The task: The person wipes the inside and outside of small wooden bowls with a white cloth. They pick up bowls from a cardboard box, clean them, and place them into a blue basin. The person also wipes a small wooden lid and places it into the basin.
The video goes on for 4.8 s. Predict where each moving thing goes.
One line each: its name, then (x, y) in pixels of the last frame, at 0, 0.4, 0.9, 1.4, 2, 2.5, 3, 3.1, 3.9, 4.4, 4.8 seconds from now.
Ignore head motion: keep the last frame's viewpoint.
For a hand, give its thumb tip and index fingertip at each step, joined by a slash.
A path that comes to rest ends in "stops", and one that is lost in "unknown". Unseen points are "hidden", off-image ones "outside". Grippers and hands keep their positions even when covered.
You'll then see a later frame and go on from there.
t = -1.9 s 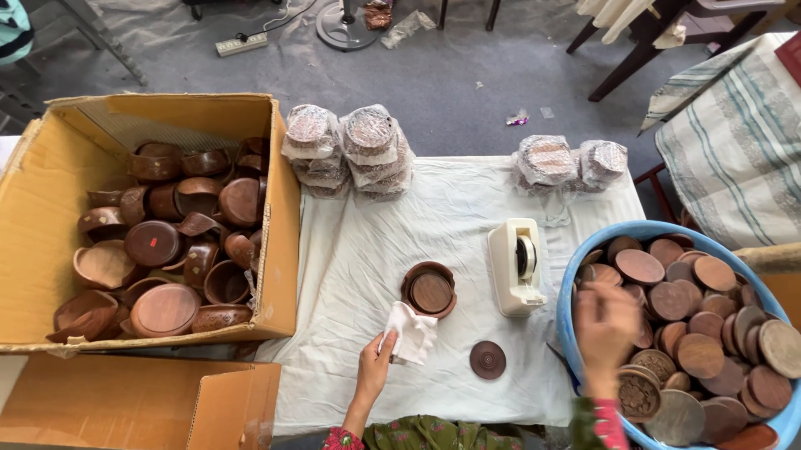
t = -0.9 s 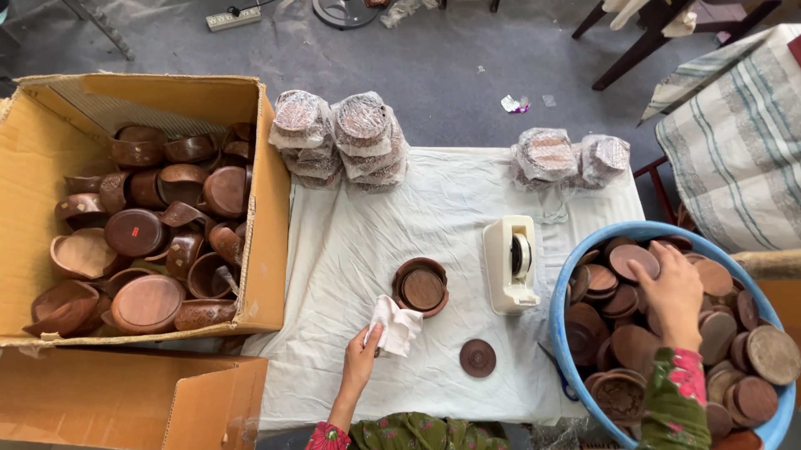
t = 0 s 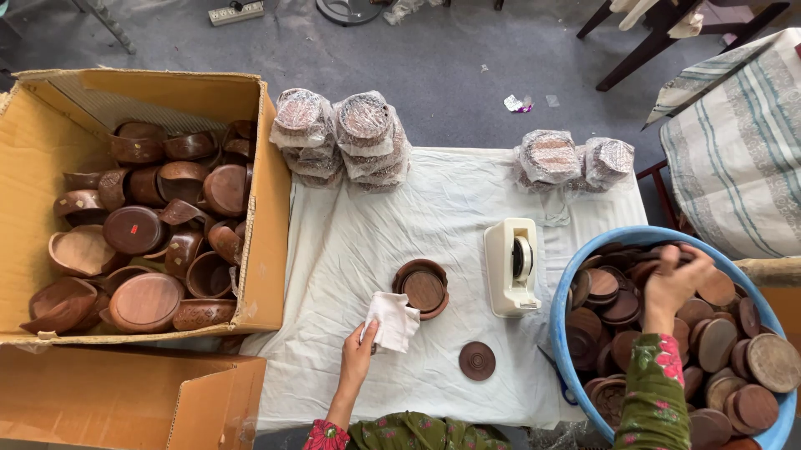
white cloth: (393, 321) (394, 324) (394, 329) (397, 332) (470, 366) (460, 360) (464, 357) (469, 365) (456, 354) (437, 333) (461, 353)
floral carved wooden coaster: (663, 254) (682, 272) (687, 278) (468, 338) (450, 327) (450, 329) (449, 330) (450, 333) (441, 369) (431, 371) (434, 370)
wooden coaster with concentric rings: (655, 262) (675, 281) (680, 288) (467, 357) hidden hidden hidden hidden (459, 342) stops
left hand: (375, 322)/(382, 326) (375, 324)/(382, 325) (374, 327)/(381, 324) (377, 329)/(383, 328) (470, 397)/(460, 344) (461, 368)/(441, 316) (457, 359)/(455, 339) (458, 369)/(459, 329) (458, 352)/(445, 329) (427, 333)/(422, 313) (468, 376)/(458, 330)
right hand: (671, 245)/(684, 253) (706, 276)/(712, 286) (706, 270)/(713, 284) (447, 333)/(466, 330) (470, 300)/(428, 290) (471, 301)/(442, 280) (473, 306)/(451, 292) (467, 306)/(445, 292) (473, 321)/(431, 296) (460, 329)/(426, 320) (488, 323)/(453, 301)

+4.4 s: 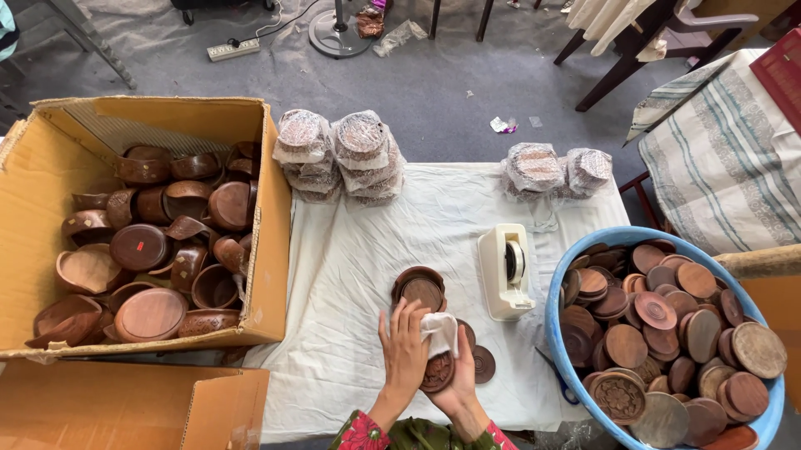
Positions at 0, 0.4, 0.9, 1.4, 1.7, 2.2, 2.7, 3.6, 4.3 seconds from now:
white cloth: (441, 331) (464, 349) (435, 330) (445, 329) (452, 341) (452, 345) (431, 327) (442, 337) (447, 343)
floral carved wooden coaster: (437, 370) (439, 369) (442, 368) (447, 353) (456, 352) (444, 355) (431, 357) hidden (441, 358)
left hand: (432, 332)/(426, 313) (473, 372)/(461, 327) (444, 339)/(431, 315) (441, 329)/(431, 301) (457, 351)/(454, 322) (455, 360)/(448, 319) (439, 332)/(427, 324) (442, 336)/(432, 305) (452, 338)/(431, 305)
right hand: (462, 328)/(429, 321) (489, 320)/(455, 301) (451, 341)/(433, 323) (472, 329)/(439, 320) (469, 327)/(454, 324) (464, 338)/(442, 324) (458, 352)/(423, 337) (456, 333)/(443, 318) (468, 337)/(438, 330)

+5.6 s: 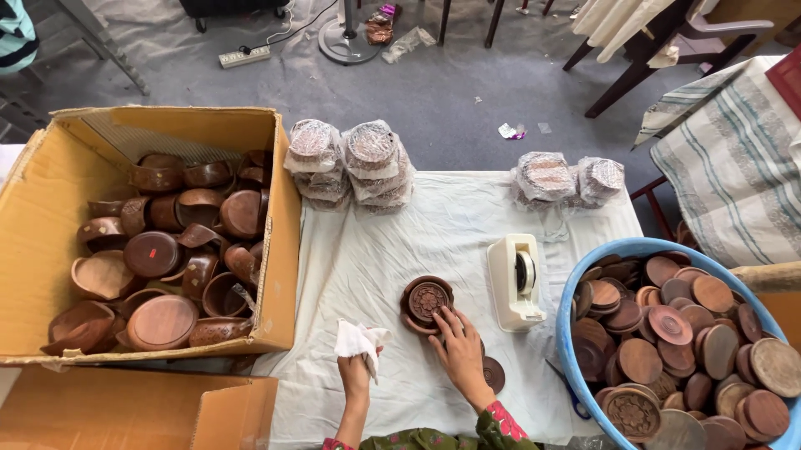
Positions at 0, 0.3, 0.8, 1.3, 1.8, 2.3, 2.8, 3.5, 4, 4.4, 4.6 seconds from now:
white cloth: (359, 342) (365, 343) (379, 345) (412, 335) (479, 341) (460, 339) (460, 356) (417, 339) (431, 361) (410, 322) (440, 340)
wooden coaster with concentric rings: (471, 348) (471, 348) (463, 356) (429, 356) (441, 364) (450, 369) (446, 364) (439, 356) (434, 360) (430, 363) (452, 342)
left hand: (360, 344)/(366, 330) (366, 344)/(372, 329) (377, 341)/(381, 326) (420, 331)/(419, 319) (470, 362)/(449, 305) (450, 335)/(437, 301) (458, 360)/(442, 321) (420, 334)/(415, 311) (438, 346)/(425, 328) (419, 325)/(400, 304) (451, 349)/(416, 318)
right hand: (433, 336)/(437, 313) (439, 343)/(448, 313) (455, 355)/(473, 320) (436, 370)/(430, 331) (474, 355)/(465, 323) (474, 355)/(446, 338) (486, 342)/(452, 318) (434, 362)/(438, 330) (451, 362)/(430, 343) (444, 360)/(433, 337) (458, 348)/(452, 320)

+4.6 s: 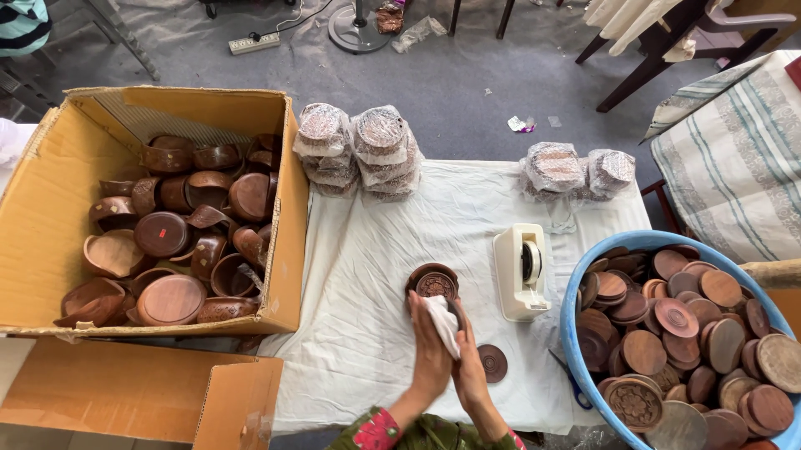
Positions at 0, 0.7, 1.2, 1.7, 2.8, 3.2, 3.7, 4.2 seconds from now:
white cloth: (443, 323) (429, 325) (369, 317) (365, 335) (406, 341) (434, 369) (427, 361) (427, 361)
dark wooden coaster with center circle: (492, 364) (492, 364) (492, 364) (492, 364) (492, 364) (485, 355) (600, 320) hidden
wooden coaster with concentric rings: (456, 323) (438, 352) (446, 318) (432, 292) (431, 280) stops
left hand: (454, 332)/(420, 300) (426, 321)/(417, 310) (373, 321)/(375, 316) (370, 343)/(372, 334) (404, 347)/(401, 326) (437, 369)/(438, 340) (418, 327)/(405, 298) (419, 304)/(399, 292)
right hand: (460, 332)/(456, 304) (445, 342)/(435, 324) (452, 314)/(451, 297) (429, 318)/(452, 280) (436, 342)/(437, 323) (470, 371)/(476, 339) (574, 316)/(605, 297) (471, 302)/(479, 276)

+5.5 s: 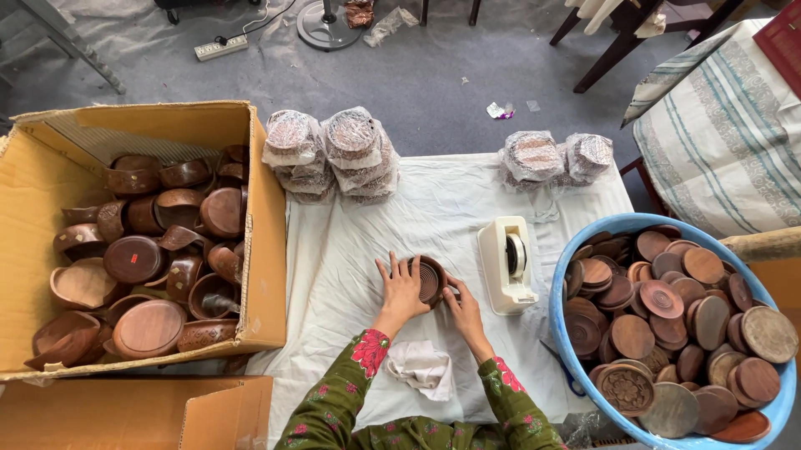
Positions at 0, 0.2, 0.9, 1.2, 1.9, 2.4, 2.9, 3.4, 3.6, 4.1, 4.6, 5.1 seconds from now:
left hand: (430, 306)/(414, 253) (430, 303)/(414, 247) (435, 301)/(415, 253) (434, 296)/(399, 252) (391, 282)/(386, 269) (387, 287)/(381, 282) (382, 307)/(384, 300) (379, 307)/(385, 302) (379, 306)/(386, 301) (378, 306)/(385, 301) (412, 292)/(399, 282) (411, 287)/(402, 286)
right hand: (444, 288)/(446, 273) (445, 288)/(445, 274) (445, 287)/(445, 274) (445, 287)/(445, 274) (442, 284)/(441, 274) (441, 283)/(440, 272) (397, 305)/(429, 251) (412, 315)/(420, 260) (417, 311)/(422, 257) (416, 324)/(431, 259) (445, 299)/(454, 281) (436, 298)/(447, 280)

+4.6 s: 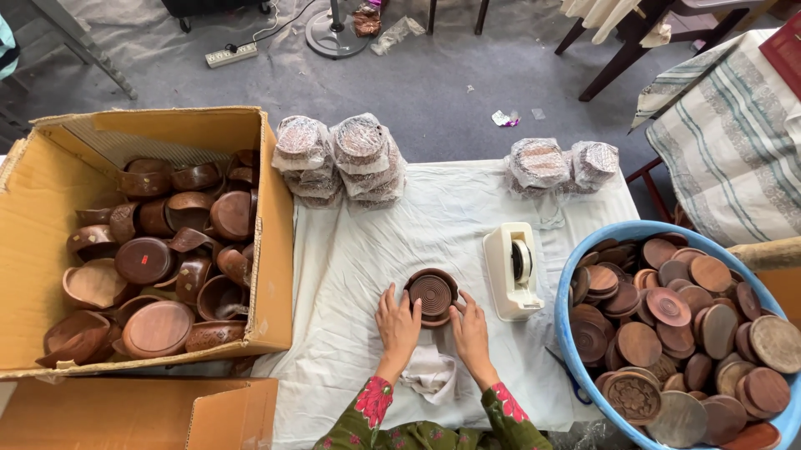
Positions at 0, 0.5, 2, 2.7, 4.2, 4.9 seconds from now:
left hand: (419, 301)/(406, 290) (418, 296)/(409, 294) (432, 313)/(408, 291) (432, 297)/(411, 294) (428, 326)/(401, 275) (427, 317)/(403, 288)
right hand: (452, 309)/(461, 291) (443, 307)/(454, 290) (458, 291)/(455, 293) (457, 297)/(455, 307) (432, 331)/(439, 265) (435, 322)/(452, 284)

